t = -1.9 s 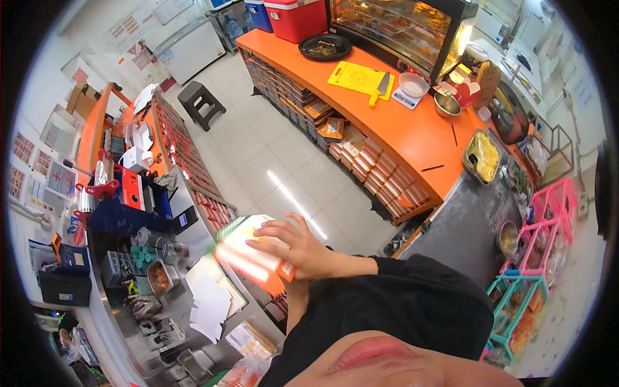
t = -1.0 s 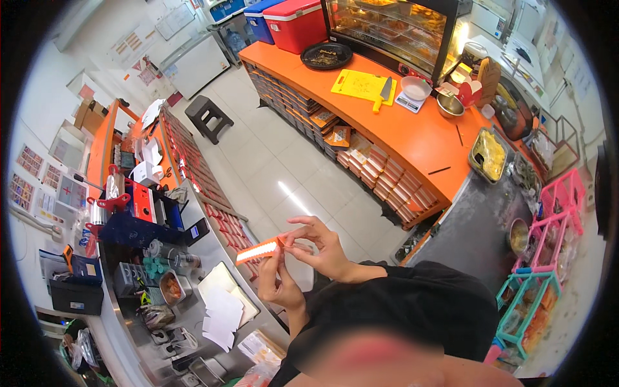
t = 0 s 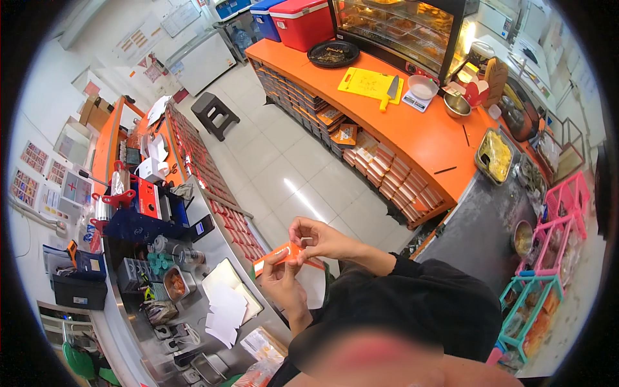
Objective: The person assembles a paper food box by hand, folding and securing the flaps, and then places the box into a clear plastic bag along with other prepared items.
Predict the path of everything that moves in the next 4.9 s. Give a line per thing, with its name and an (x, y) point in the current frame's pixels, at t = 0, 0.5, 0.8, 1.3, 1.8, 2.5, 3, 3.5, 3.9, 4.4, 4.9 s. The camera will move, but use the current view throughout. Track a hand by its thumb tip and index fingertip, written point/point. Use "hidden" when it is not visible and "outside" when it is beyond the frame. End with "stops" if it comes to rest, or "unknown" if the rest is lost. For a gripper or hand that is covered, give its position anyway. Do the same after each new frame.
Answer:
orange, white and green paper food box: (288, 266) (308, 267) (311, 263) (303, 249) (307, 243) (304, 238) (317, 233) (315, 244) (317, 245) (287, 260) (302, 276)
left hand: (288, 258)/(281, 254) (293, 253)/(286, 247) (278, 255)/(275, 253) (278, 253)/(274, 255) (302, 253)/(297, 247) (301, 251)/(296, 250) (298, 251)/(290, 248) (297, 253)/(289, 248) (299, 254)/(290, 248) (271, 260)/(264, 257) (272, 264)/(265, 257)
right hand: (299, 264)/(295, 241) (297, 257)/(294, 248) (316, 249)/(316, 247) (317, 230)/(317, 226) (314, 237)/(316, 230) (306, 246)/(307, 239) (308, 249)/(304, 242) (308, 246)/(303, 241) (306, 248)/(301, 241) (299, 263)/(294, 256) (298, 236)/(292, 237)

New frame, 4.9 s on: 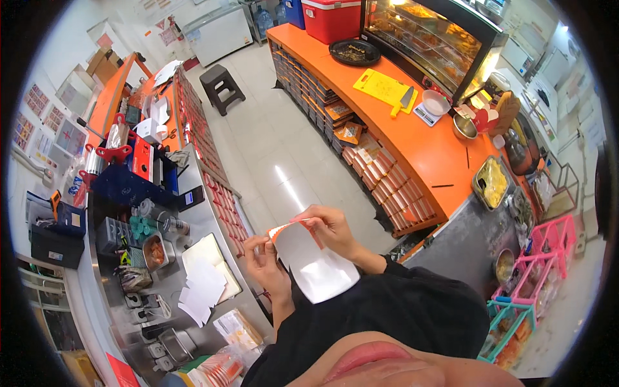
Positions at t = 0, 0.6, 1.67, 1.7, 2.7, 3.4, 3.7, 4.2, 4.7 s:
orange, white and green paper food box: (311, 259) (296, 261) (176, 327) (172, 338) (206, 366) (208, 372) stops
orange, white and green paper food box: (202, 292) (202, 292) (202, 292) (202, 292) (202, 292) (205, 288) (172, 295) (157, 295) (141, 284)
left hand: (270, 244)/(263, 235) (255, 250)/(269, 246) (189, 365)/(187, 364) (193, 375)/(192, 375) (195, 356)/(185, 370) (201, 362)/(197, 380) (157, 316)/(146, 311) (147, 323)/(139, 318) (144, 326)/(134, 326)
right hand: (304, 219)/(297, 220) (294, 244)/(290, 239) (201, 321)/(190, 317) (193, 330)/(180, 327) (230, 358)/(226, 370) (187, 271)/(185, 274) (142, 302)/(140, 301) (124, 292)/(120, 286) (134, 305)/(128, 299)

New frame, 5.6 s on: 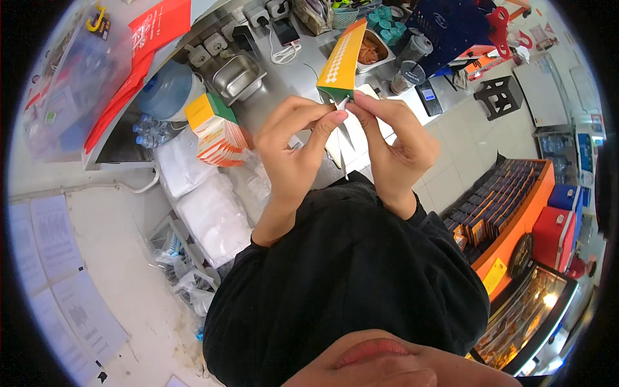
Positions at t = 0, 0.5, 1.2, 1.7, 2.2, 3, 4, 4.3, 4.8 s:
orange, white and green paper food box: (340, 77) (367, 95) (338, 139) (316, 79) (308, 90) (298, 84) (387, 74) (390, 70) (370, 150)
left hand: (337, 116)/(328, 117) (340, 111)/(329, 99) (304, 101)/(308, 90) (326, 98)/(300, 69) (324, 106)/(315, 88) (301, 98)/(289, 91) (328, 102)/(330, 106) (334, 108)/(336, 109) (321, 103)/(322, 104)
right hand: (359, 108)/(366, 95) (343, 117)/(346, 100) (358, 118)/(364, 101) (345, 106)/(331, 84) (338, 101)/(367, 64) (317, 132)/(319, 128) (357, 104)/(358, 96) (351, 110)/(353, 102) (339, 144)/(339, 131)

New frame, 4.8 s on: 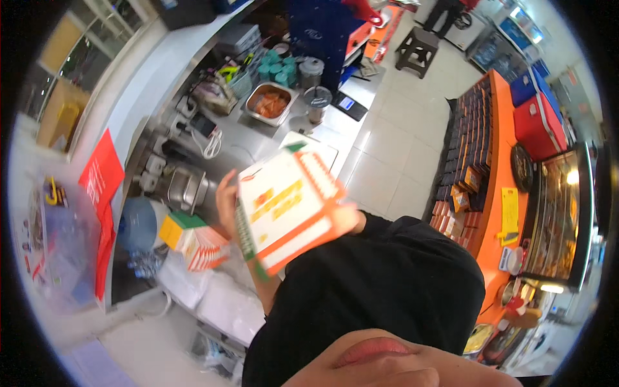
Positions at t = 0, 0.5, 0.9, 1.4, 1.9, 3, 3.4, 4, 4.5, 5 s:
orange, white and green paper food box: (288, 208) (238, 183) (219, 219) (206, 214) (227, 229) (221, 215) (237, 193) (223, 217) (240, 219) (223, 214)
left hand: (241, 189)/(245, 187) (249, 216)/(242, 216) (229, 202)/(224, 202) (241, 193)/(233, 191) (241, 204)/(229, 198) (250, 207)/(245, 189) (232, 212)/(207, 203) (235, 203)/(224, 204) (242, 201)/(232, 202) (236, 209)/(225, 203)
right hand: (276, 210)/(270, 199) (277, 169)/(264, 143) (264, 203)/(240, 192) (255, 192)/(254, 173) (257, 196)/(257, 173) (249, 218)/(235, 193) (262, 196)/(231, 182) (245, 195)/(247, 158) (245, 180)/(251, 147) (241, 201)/(243, 166)

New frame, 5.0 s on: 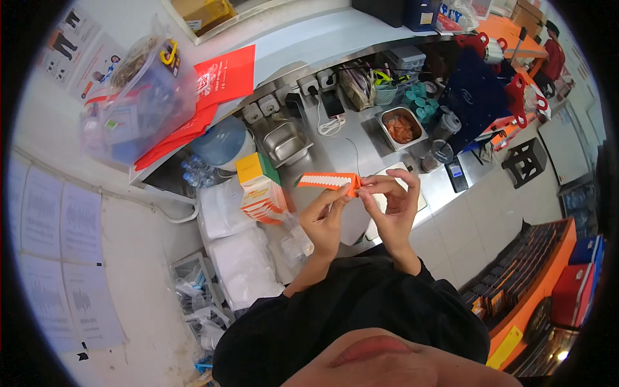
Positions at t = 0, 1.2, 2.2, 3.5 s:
orange, white and green paper food box: (337, 193) (352, 206) (360, 215) (389, 195)
left hand: (347, 197)/(343, 186) (344, 189)/(338, 175) (345, 187)/(344, 183) (366, 201)/(360, 193)
right hand: (362, 195)/(387, 170) (348, 198)/(354, 190) (361, 203)/(360, 194) (380, 196)/(383, 196)

